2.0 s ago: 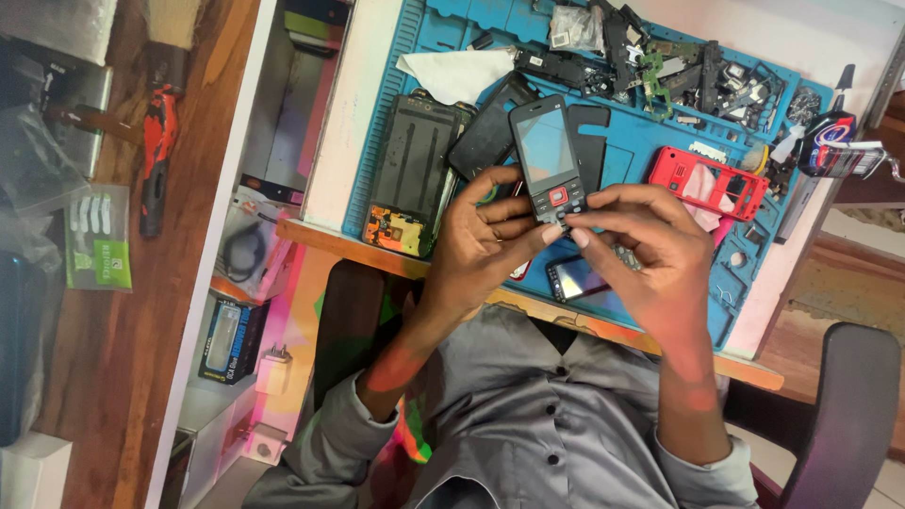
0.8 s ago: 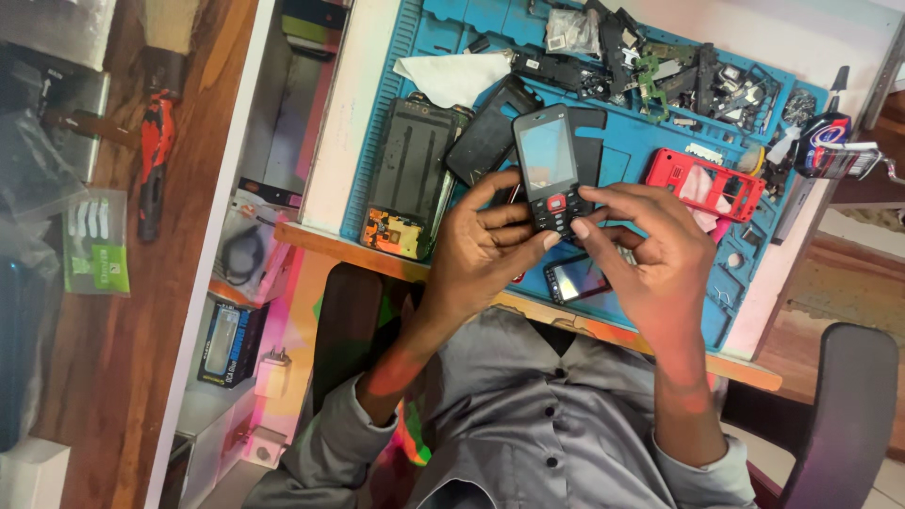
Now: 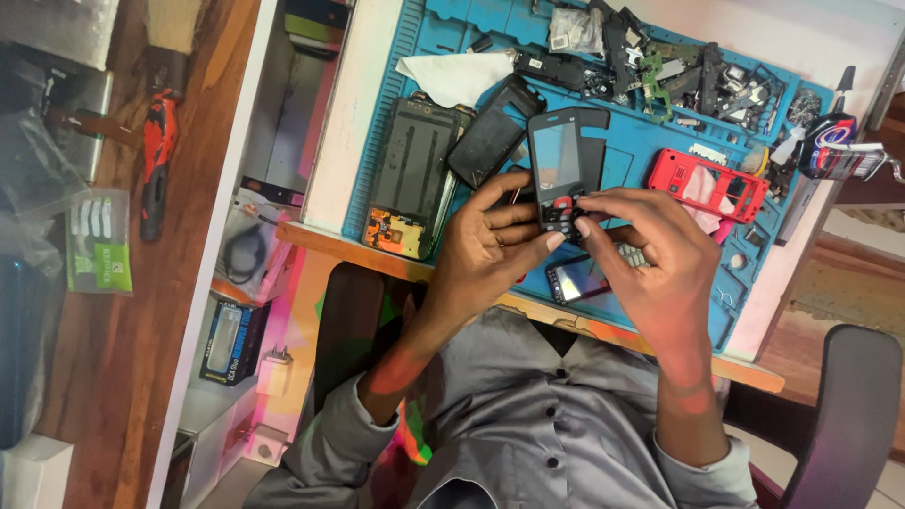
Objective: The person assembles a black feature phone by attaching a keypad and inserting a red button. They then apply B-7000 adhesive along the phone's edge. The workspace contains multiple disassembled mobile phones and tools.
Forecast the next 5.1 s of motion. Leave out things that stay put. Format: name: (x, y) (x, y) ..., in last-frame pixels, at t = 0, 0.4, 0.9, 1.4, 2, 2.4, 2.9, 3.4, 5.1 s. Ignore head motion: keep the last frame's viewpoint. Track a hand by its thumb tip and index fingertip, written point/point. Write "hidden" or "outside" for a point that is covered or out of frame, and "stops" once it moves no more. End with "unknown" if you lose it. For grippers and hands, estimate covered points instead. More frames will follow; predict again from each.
black phone front housing with red button: (559, 174) (556, 172) (534, 162) (534, 166) (531, 172) (523, 168) (488, 167) (432, 143) (441, 149)
small black keypad piece: (573, 211) (630, 176) (606, 181) (561, 205) (573, 191) (571, 198) stops
red phone housing frame: (708, 185) (708, 185) (708, 185) (708, 185) (708, 185) (708, 185) (709, 187) (648, 180) (646, 185)
left hand: (553, 242)/(535, 179) (550, 235)/(534, 177) (532, 216)/(518, 173) (534, 216)/(520, 175) (522, 212)/(516, 174) (519, 202)/(514, 173) (473, 191)/(482, 164) (421, 174)/(421, 140) (434, 163)/(441, 129)
right hand: (584, 222)/(589, 196) (639, 203)/(650, 183) (626, 207)/(614, 199) (569, 233)/(577, 217) (596, 211)/(605, 200) (594, 212)/(600, 196) (658, 209)/(701, 155) (618, 207)/(640, 144) outside

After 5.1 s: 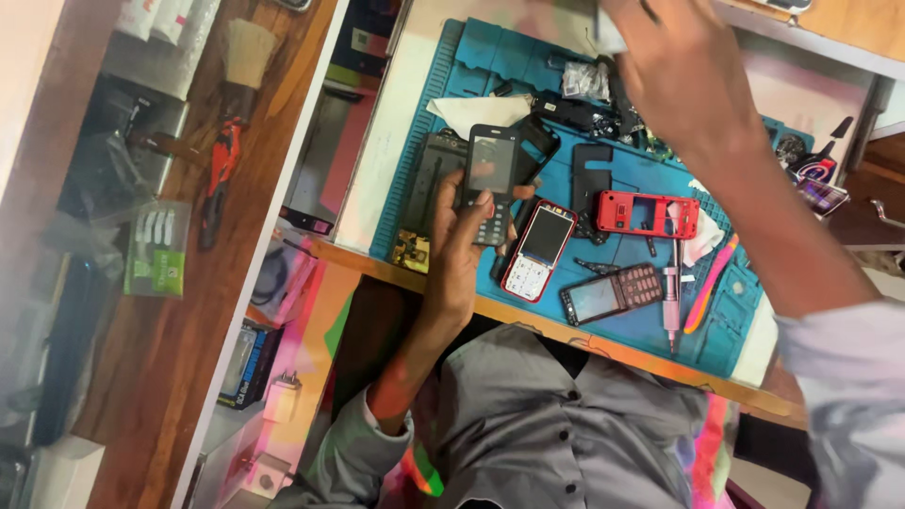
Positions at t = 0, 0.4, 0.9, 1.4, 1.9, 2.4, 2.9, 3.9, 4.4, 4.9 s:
black phone front housing with red button: (488, 185) (517, 187) (558, 201) (559, 217) (550, 221) (565, 229) (567, 225) (585, 228) (568, 222) (564, 219)
blue and white B-7000 glue tube: (611, 28) (731, 165) (657, 241) (667, 234) (710, 271) (635, 284) (681, 269) (649, 264) (707, 265) (684, 274)
left hand: (484, 197)/(487, 169) (524, 206)/(495, 140) (594, 253)/(587, 233) (563, 245)/(576, 242) (566, 248)/(582, 244) (562, 246)/(584, 255) (560, 239)/(557, 174) (575, 257)/(549, 177) (577, 267)/(542, 179) (575, 265)/(557, 188)
right hand: (610, 54)/(616, 5) (809, 154)/(781, 142) (720, 239)/(690, 208) (735, 227)/(692, 216) (656, 267)/(668, 233) (590, 278)/(607, 264) (641, 266)/(658, 251) (604, 259)/(612, 233) (788, 230)/(705, 231) (736, 269)/(667, 245)

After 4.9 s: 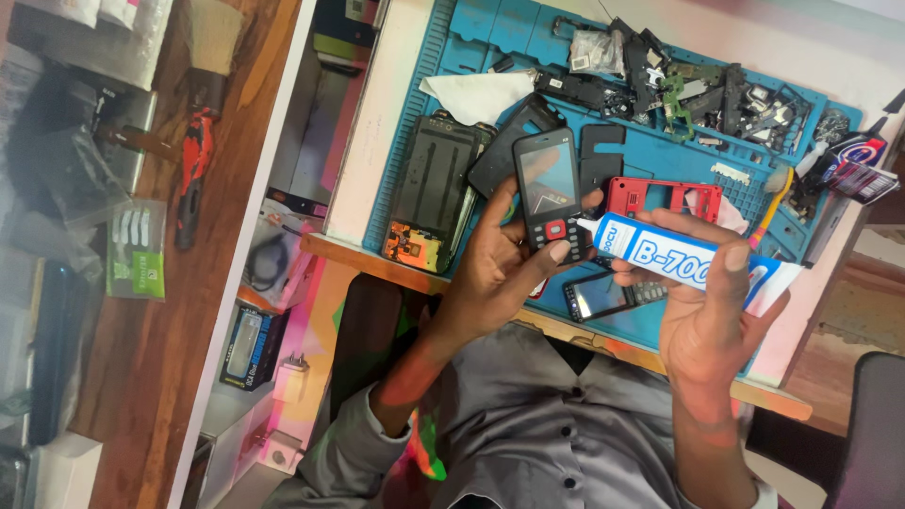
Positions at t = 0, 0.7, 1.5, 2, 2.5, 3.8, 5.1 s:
blue and white B-7000 glue tube: (686, 260) (682, 260) (690, 262) (689, 262) (678, 264) (677, 272) (677, 281)
right hand: (746, 256)/(669, 225) (728, 250)/(668, 228) (738, 250)/(676, 230) (732, 252)/(676, 232) (718, 251)/(664, 235) (717, 254)/(656, 246) (707, 256)/(647, 249)

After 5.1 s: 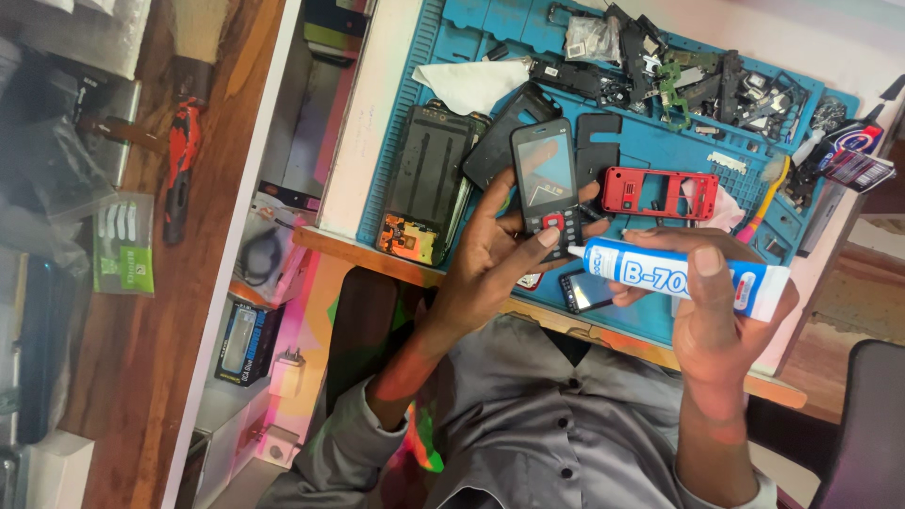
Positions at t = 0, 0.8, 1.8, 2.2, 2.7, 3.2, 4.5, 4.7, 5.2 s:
blue and white B-7000 glue tube: (676, 276) (680, 268) (697, 267) (695, 270) (698, 272) (697, 276) (664, 280) stops
right hand: (706, 250)/(646, 244) (713, 247)/(654, 242) (733, 246)/(670, 242) (731, 246)/(667, 247) (729, 244)/(668, 243) (725, 251)/(670, 254) (687, 255)/(637, 253) stops

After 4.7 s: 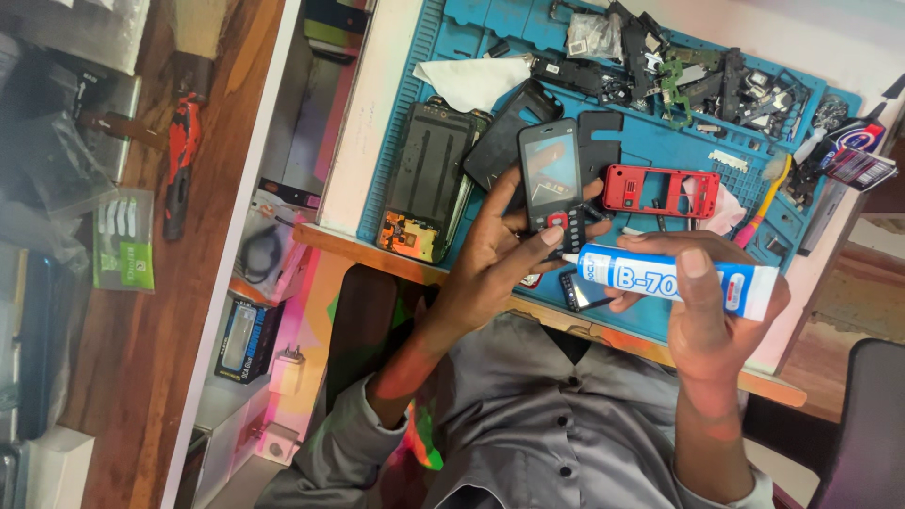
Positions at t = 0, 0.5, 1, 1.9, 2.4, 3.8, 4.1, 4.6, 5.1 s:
blue and white B-7000 glue tube: (669, 279) (665, 279) (665, 276) (664, 271) (673, 269) (655, 262) (650, 266) (652, 274) (652, 277)
left hand: (555, 233)/(548, 150) (555, 230)/(548, 152) (549, 230)/(547, 152) (546, 233)/(538, 163) (544, 240)/(536, 165) (545, 246)/(543, 165) (542, 249)/(540, 169) (532, 255)/(535, 174) (522, 228)/(544, 175)
right hand: (694, 253)/(642, 251) (692, 250)/(638, 247) (689, 248)/(635, 249) (696, 248)/(638, 245) (707, 251)/(648, 245) (688, 249)/(637, 233) (677, 254)/(630, 238) stops

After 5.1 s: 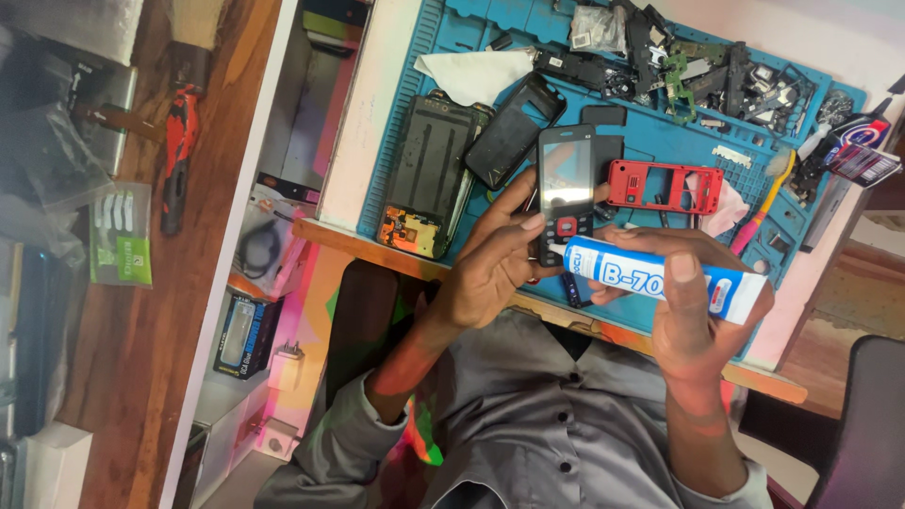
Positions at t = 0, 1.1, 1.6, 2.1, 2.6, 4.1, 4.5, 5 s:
blue and white B-7000 glue tube: (656, 276) (654, 280) (656, 285) (671, 278) (689, 267) (675, 277) (674, 274) (678, 269)
left hand: (524, 226)/(545, 172) (531, 217)/(551, 161) (545, 220)/(562, 156) (546, 228)/(553, 160) (555, 241)/(540, 167) (559, 243)/(543, 161) stops
right hand: (681, 254)/(634, 243) (677, 256)/(628, 253) (682, 263)/(634, 259) (699, 255)/(647, 249) (726, 247)/(658, 239) (692, 254)/(653, 249) (698, 254)/(648, 250) (705, 255)/(650, 240)

